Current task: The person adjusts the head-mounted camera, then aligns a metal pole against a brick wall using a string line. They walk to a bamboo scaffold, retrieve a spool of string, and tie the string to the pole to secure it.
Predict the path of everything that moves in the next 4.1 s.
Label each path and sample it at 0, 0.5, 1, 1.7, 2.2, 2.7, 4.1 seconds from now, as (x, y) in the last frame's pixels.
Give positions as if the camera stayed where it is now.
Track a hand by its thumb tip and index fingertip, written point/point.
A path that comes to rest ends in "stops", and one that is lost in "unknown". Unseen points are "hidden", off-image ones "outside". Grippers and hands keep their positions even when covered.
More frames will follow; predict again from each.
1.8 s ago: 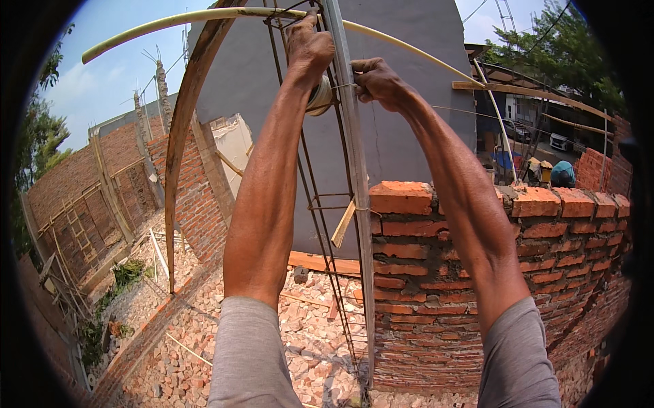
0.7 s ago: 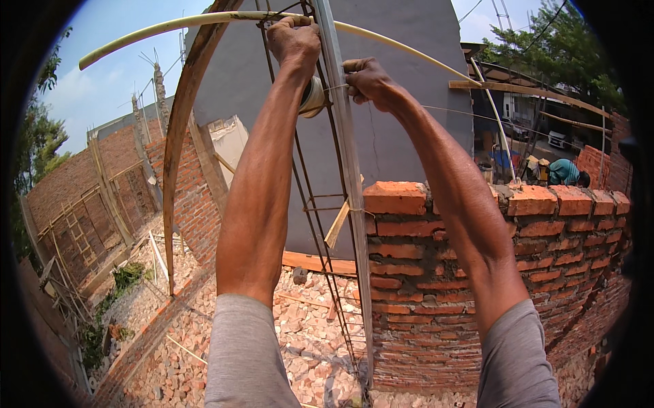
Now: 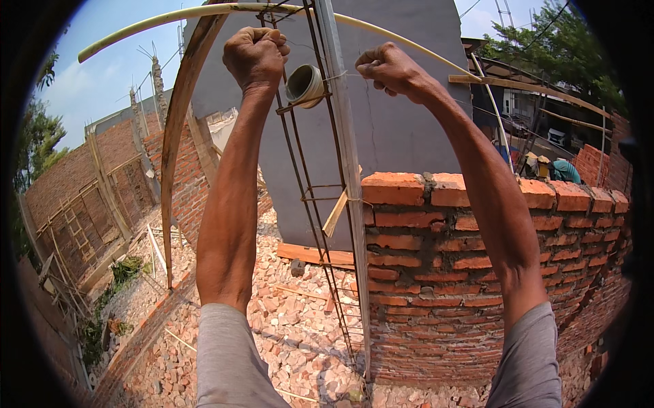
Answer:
spool of string: (306, 86) (306, 86) (306, 86) (302, 76) (325, 121) (390, 145) (397, 137)
thin white string line: (350, 73) (340, 73) (343, 75) (342, 73) (338, 69) (354, 99) (365, 108)
left hand: (273, 34)/(278, 33) (316, 33)/(311, 30) (300, 30)/(308, 32) (302, 85)/(296, 81) (324, 137)/(322, 125) (384, 172)/(389, 158) (351, 115)/(345, 113)
right hand: (361, 71)/(362, 70) (317, 52)/(325, 43) (308, 28)/(313, 35) (322, 33)/(317, 33) (333, 35)/(330, 40) (347, 87)/(340, 77) (417, 158)/(411, 122)

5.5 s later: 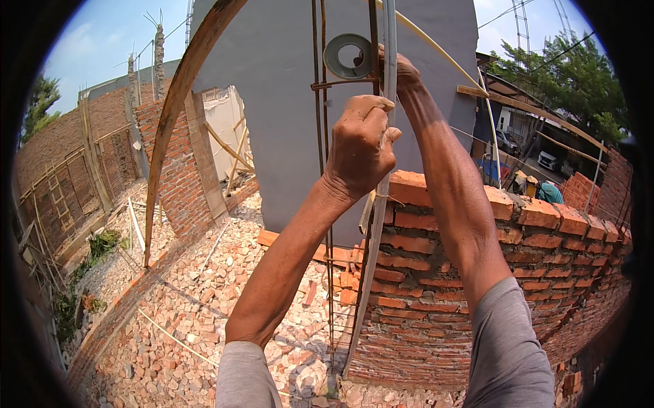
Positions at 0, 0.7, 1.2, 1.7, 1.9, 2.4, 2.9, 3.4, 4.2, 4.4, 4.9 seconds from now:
thin white string line: (391, 99) (394, 88) (406, 90) (402, 48) (403, 45) (401, 46) (398, 47) (397, 46) (396, 45) (396, 46) (407, 46)
left hand: (394, 130)/(385, 131) (388, 125)/(378, 127) (349, 37)/(352, 50) (291, 6)/(297, 11) (270, 25)/(276, 33) (250, 37)/(260, 46) (236, 29)/(243, 37) (232, 8)/(237, 13) outside/(232, 7) (227, 5)/(226, 12) (222, 7)/(225, 15)
right hand: (373, 45)/(364, 50) (401, 46)/(394, 56) (419, 98)/(422, 98) (410, 50)/(414, 51) (417, 48)/(422, 48) (418, 44)/(419, 45) (410, 45)/(417, 49) (412, 42)/(419, 49) (408, 40)/(411, 46) (405, 41)/(409, 47) (425, 43)/(427, 49)

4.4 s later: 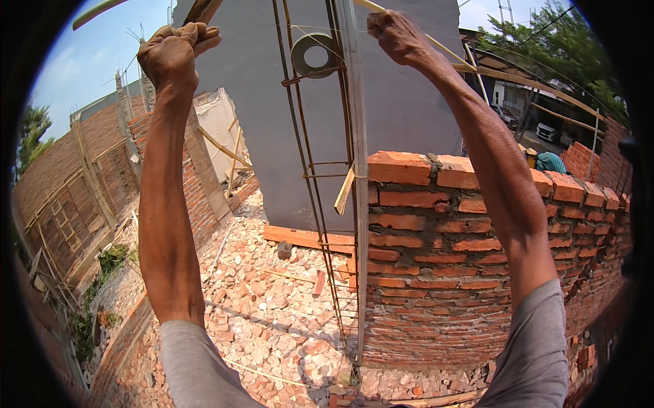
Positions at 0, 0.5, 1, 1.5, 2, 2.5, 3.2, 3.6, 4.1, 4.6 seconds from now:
thin white string line: (358, 33) (368, 31) (373, 31) (390, 28) (379, 24) (372, 29) (367, 34) (364, 23) (371, 22) (330, 38)
left hand: (193, 23)/(193, 29) (187, 26)/(191, 33) outside/(208, 7) outside (344, 22)/(318, 31) (354, 29)/(325, 39) (270, 96)/(261, 110) (275, 54)/(279, 63) (304, 35)/(321, 31) (290, 39)/(294, 37)
right hand: (370, 26)/(375, 31) (390, 25)/(393, 30) (370, 11)/outside outside (424, 6)/(416, 9) (395, 9)/(398, 15) (378, 34)/(384, 37) (351, 31)/(357, 35) (340, 45)/(346, 47) (346, 35)/(357, 38)

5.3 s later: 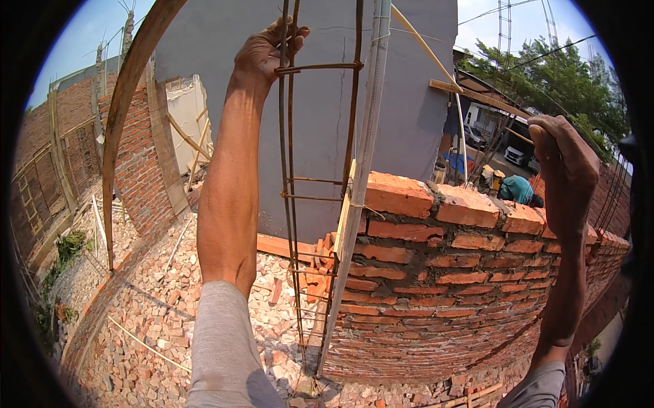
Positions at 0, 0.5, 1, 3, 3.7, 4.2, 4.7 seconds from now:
left hand: (277, 23)/(290, 23) (289, 45)/(289, 54) unknown
right hand: (535, 130)/(532, 122) (447, 349)/(449, 354) outside outside (287, 374)/(286, 378) (292, 339)/(291, 343) (324, 313)/(325, 314)

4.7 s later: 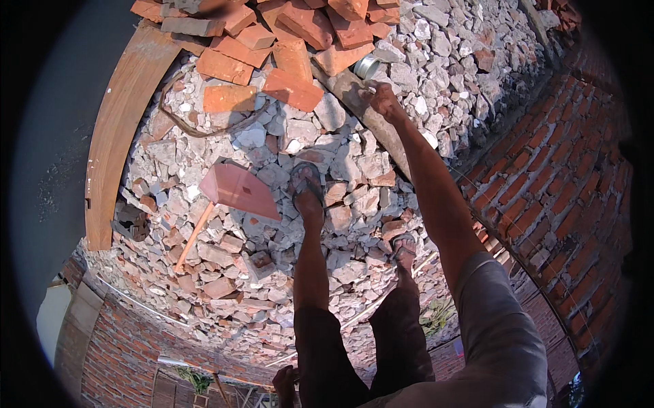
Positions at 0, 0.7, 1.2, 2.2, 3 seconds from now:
spool of string: (366, 67) (484, 369) hidden hidden hidden
left hand: (290, 367)/(293, 365) outside/(340, 359) unknown
right hand: (364, 94)/(363, 91) (511, 349)/(504, 336) unknown

